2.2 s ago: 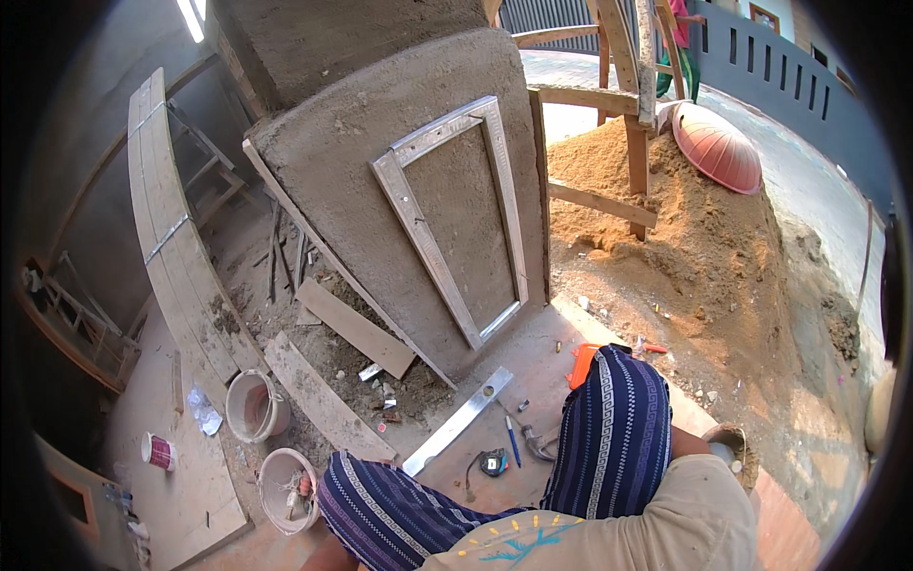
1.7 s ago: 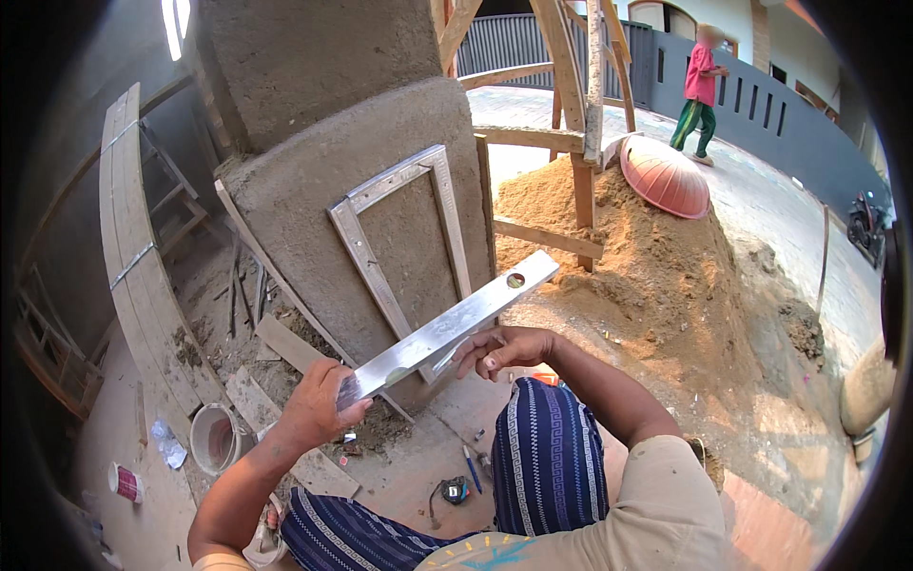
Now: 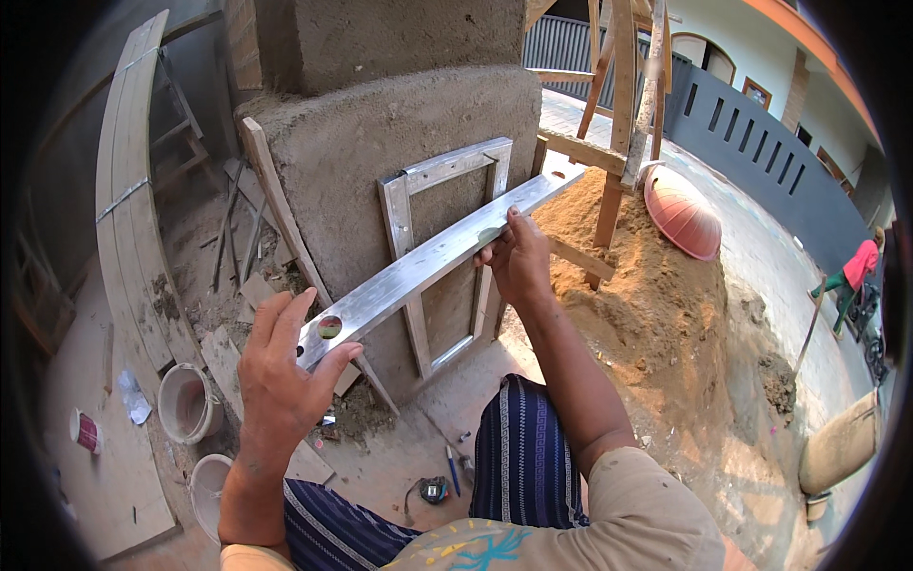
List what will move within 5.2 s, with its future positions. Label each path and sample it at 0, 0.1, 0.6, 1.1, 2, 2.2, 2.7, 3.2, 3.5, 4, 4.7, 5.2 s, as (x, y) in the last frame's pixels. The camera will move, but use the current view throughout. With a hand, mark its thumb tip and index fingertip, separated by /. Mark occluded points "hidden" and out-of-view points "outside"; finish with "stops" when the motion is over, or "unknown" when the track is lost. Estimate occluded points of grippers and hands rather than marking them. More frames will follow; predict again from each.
silver spirit level: (454, 247) (449, 248) (444, 255) (437, 255) (436, 252) (432, 244) (434, 240) (442, 236) (439, 241) (452, 233) stops
left hand: (349, 353)/(307, 295) (345, 354)/(297, 292) (333, 363)/(294, 290) (335, 359)/(289, 289) (333, 352)/(291, 280) (333, 343)/(285, 276) (326, 325)/(283, 261) (324, 322)/(274, 260) (430, 320)/(430, 268) (463, 247)/(474, 198) (463, 251)/(466, 194) (464, 249)/(465, 191)
right hand: (514, 209)/(500, 221) (515, 209)/(500, 220) (516, 210)/(504, 218) (517, 207)/(507, 216) (512, 206)/(501, 213) (515, 201)/(505, 209) (512, 202)/(500, 209) (522, 199)/(502, 212) (520, 201)/(500, 211) (545, 218)/(531, 220) (527, 181)/(505, 189) (520, 192)/(501, 197)

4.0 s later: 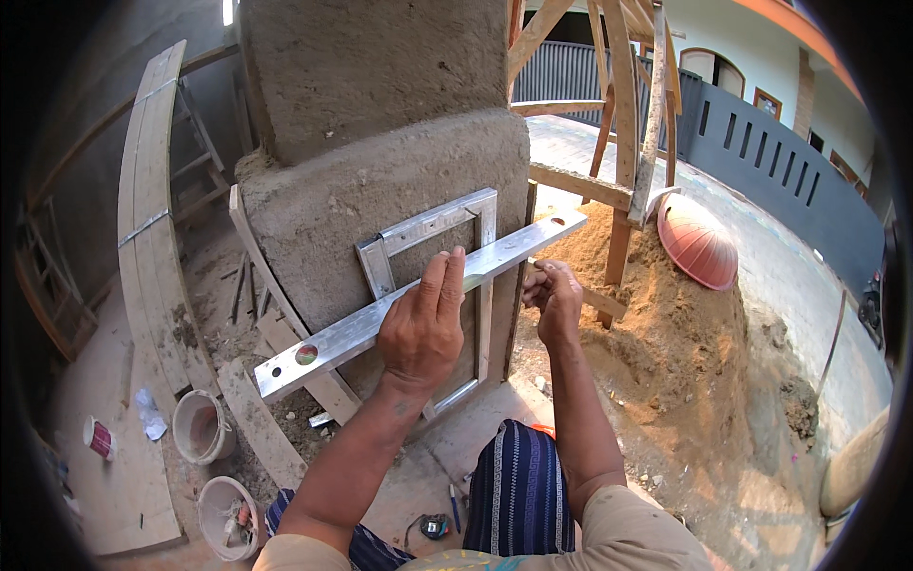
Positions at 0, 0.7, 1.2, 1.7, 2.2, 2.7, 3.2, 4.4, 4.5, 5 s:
silver spirit level: (435, 290) (434, 287) (440, 286) (440, 288) (419, 359) (277, 386) (283, 418) (358, 446) stops
claw hammer with wooden handle: (464, 513) (464, 513) (464, 513) (464, 513) (464, 513) (464, 513) (464, 513) (507, 492) (520, 487) (681, 482)
left hand: (452, 300)/(457, 254) (453, 303)/(449, 250) (453, 302)/(448, 247) (455, 302)/(447, 250) (440, 361)/(450, 341) (228, 464)/(185, 446) (232, 497)/(219, 481) (356, 543)/(361, 542) (370, 542)/(374, 542) (603, 313)/(595, 313)
right hand: (543, 264)/(530, 265) (528, 223)/(510, 231) (525, 233)/(507, 239) (534, 241)/(517, 239) (576, 276)/(525, 286) (249, 384)/(275, 368) (297, 430)/(316, 428) (480, 518)/(481, 513) (491, 511)/(492, 507) (646, 526)/(645, 522)

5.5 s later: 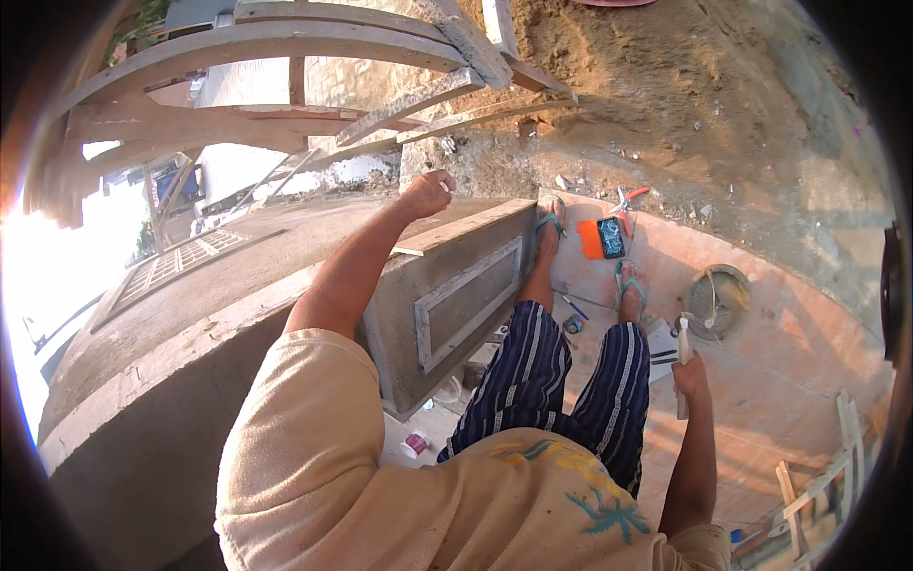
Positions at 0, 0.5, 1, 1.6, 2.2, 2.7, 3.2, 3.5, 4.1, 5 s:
claw hammer with wooden handle: (683, 353) (622, 288) (604, 274) (618, 298) (594, 266) (563, 288) (729, 364) (721, 391) (670, 329) (641, 367)
left hand: (448, 194)/(452, 193) (458, 219)/(458, 223) (455, 225)/(457, 228) (494, 169)/(492, 169) (510, 318)/(513, 317) (485, 314)/(487, 316) (487, 312)/(492, 311) (483, 314)/(489, 313) (484, 302)/(494, 298) (440, 223)/(442, 225)
right hand: (677, 364)/(687, 352) (620, 314)/(635, 299) (604, 300)/(619, 279) (620, 320)/(628, 312) (616, 277)/(621, 272) (603, 293)/(617, 282) (737, 361)/(741, 357) (731, 393)/(733, 394) (676, 337)/(687, 333) (640, 379)/(642, 388)

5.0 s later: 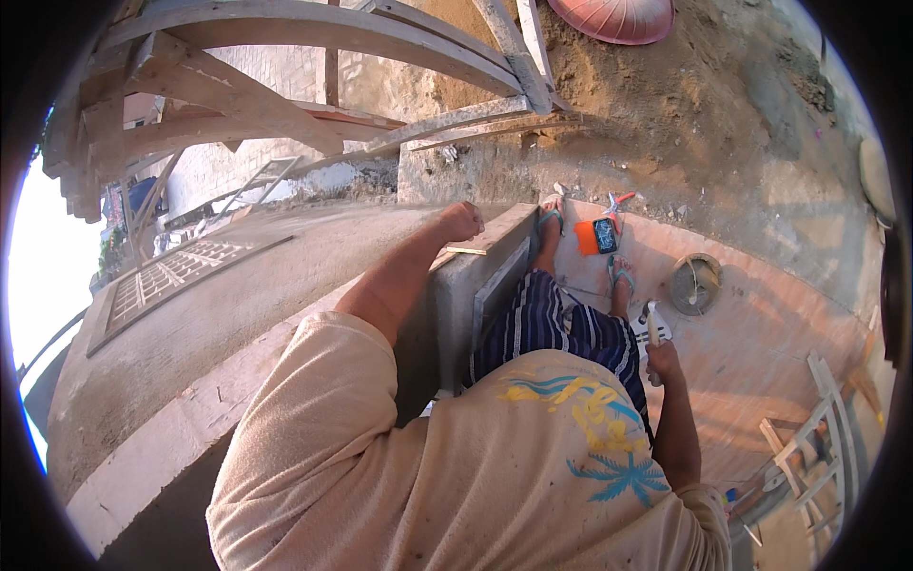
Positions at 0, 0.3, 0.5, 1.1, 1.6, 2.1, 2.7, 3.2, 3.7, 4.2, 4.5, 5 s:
claw hammer with wooden handle: (653, 333) (640, 313) (641, 305) (643, 299) (622, 285) (586, 272) (525, 238) (521, 228) (516, 239) (522, 222) (514, 241) (524, 228)
left hand: (481, 226)/(481, 228) (480, 229)/(478, 230) (479, 233)/(479, 236) (478, 243)/(480, 244) (480, 239)/(480, 238) (478, 237)/(475, 238) (483, 241)/(476, 239) stops
right hand: (649, 345)/(651, 353) (637, 327)/(639, 333) (637, 318)/(641, 324) (637, 312)/(641, 319) (619, 300)/(624, 304) (585, 285)/(598, 270) (523, 251)/(538, 236) (517, 244)/(530, 225) (518, 243)/(526, 223) (521, 233)/(528, 223) (514, 252)/(521, 235) (523, 240)/(530, 230)

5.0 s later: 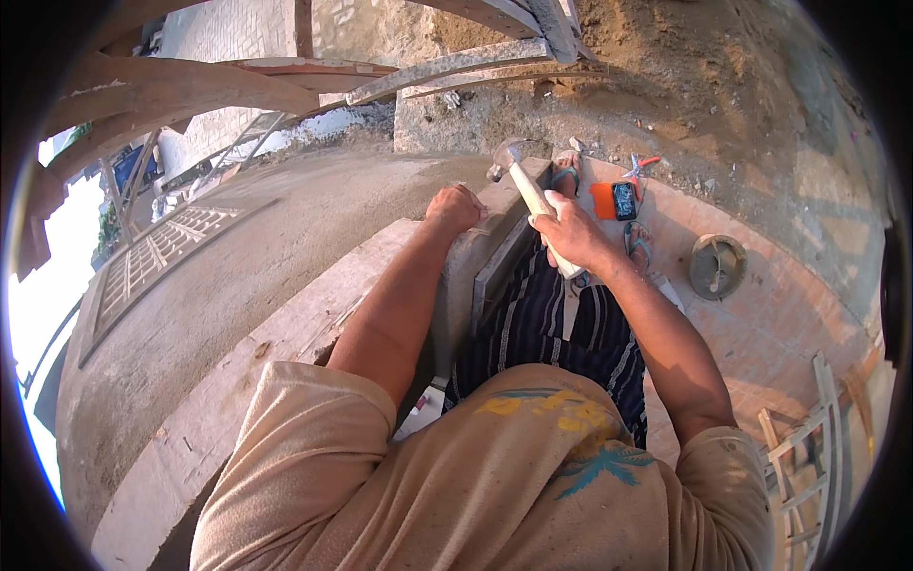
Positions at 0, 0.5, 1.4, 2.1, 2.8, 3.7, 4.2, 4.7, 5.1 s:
claw hammer with wooden handle: (536, 201) (546, 178) (523, 217) (530, 207) (549, 183) (523, 226) (696, 291) (715, 338) (734, 333)
left hand: (483, 213)/(478, 207) (481, 213)/(479, 209) (462, 203)/(461, 199) (464, 201)/(463, 199) (463, 203)/(462, 202) (461, 201)/(460, 200) (472, 202)/(469, 202) (501, 202)/(497, 188) (599, 343)/(598, 323)
right hand: (534, 218)/(543, 203) (531, 210)/(547, 193) (526, 232)/(531, 227) (531, 218)/(540, 203) (535, 208)/(544, 204) (526, 240)/(532, 236) (687, 295)/(687, 295) (709, 348)/(709, 346) (725, 336)/(727, 335)

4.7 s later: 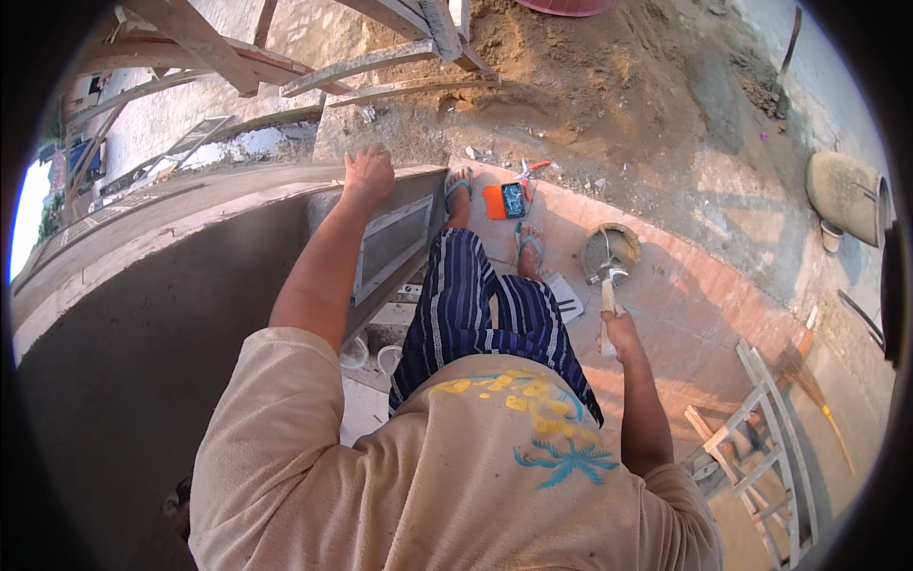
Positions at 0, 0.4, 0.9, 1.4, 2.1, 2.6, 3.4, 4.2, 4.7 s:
claw hammer with wooden handle: (608, 301) (629, 295) (599, 272) (529, 356) (528, 361) (518, 368) (559, 322) (560, 329) (524, 317)
left hand: (386, 170)/(385, 162) (479, 301)/(477, 283) (437, 368)/(433, 359) (457, 411)/(458, 406) (454, 398)/(456, 391) (458, 403)/(459, 400) (488, 378)/(488, 379) (494, 386)/(493, 386) (428, 397)/(431, 397)
right hand: (603, 310)/(603, 311) (619, 299)/(622, 300) (591, 282)/(598, 283) (533, 378)/(534, 364) (537, 384)/(533, 367) (524, 389)/(530, 378) (560, 345)/(572, 338) (554, 346)/(565, 342) (522, 331)/(539, 323)

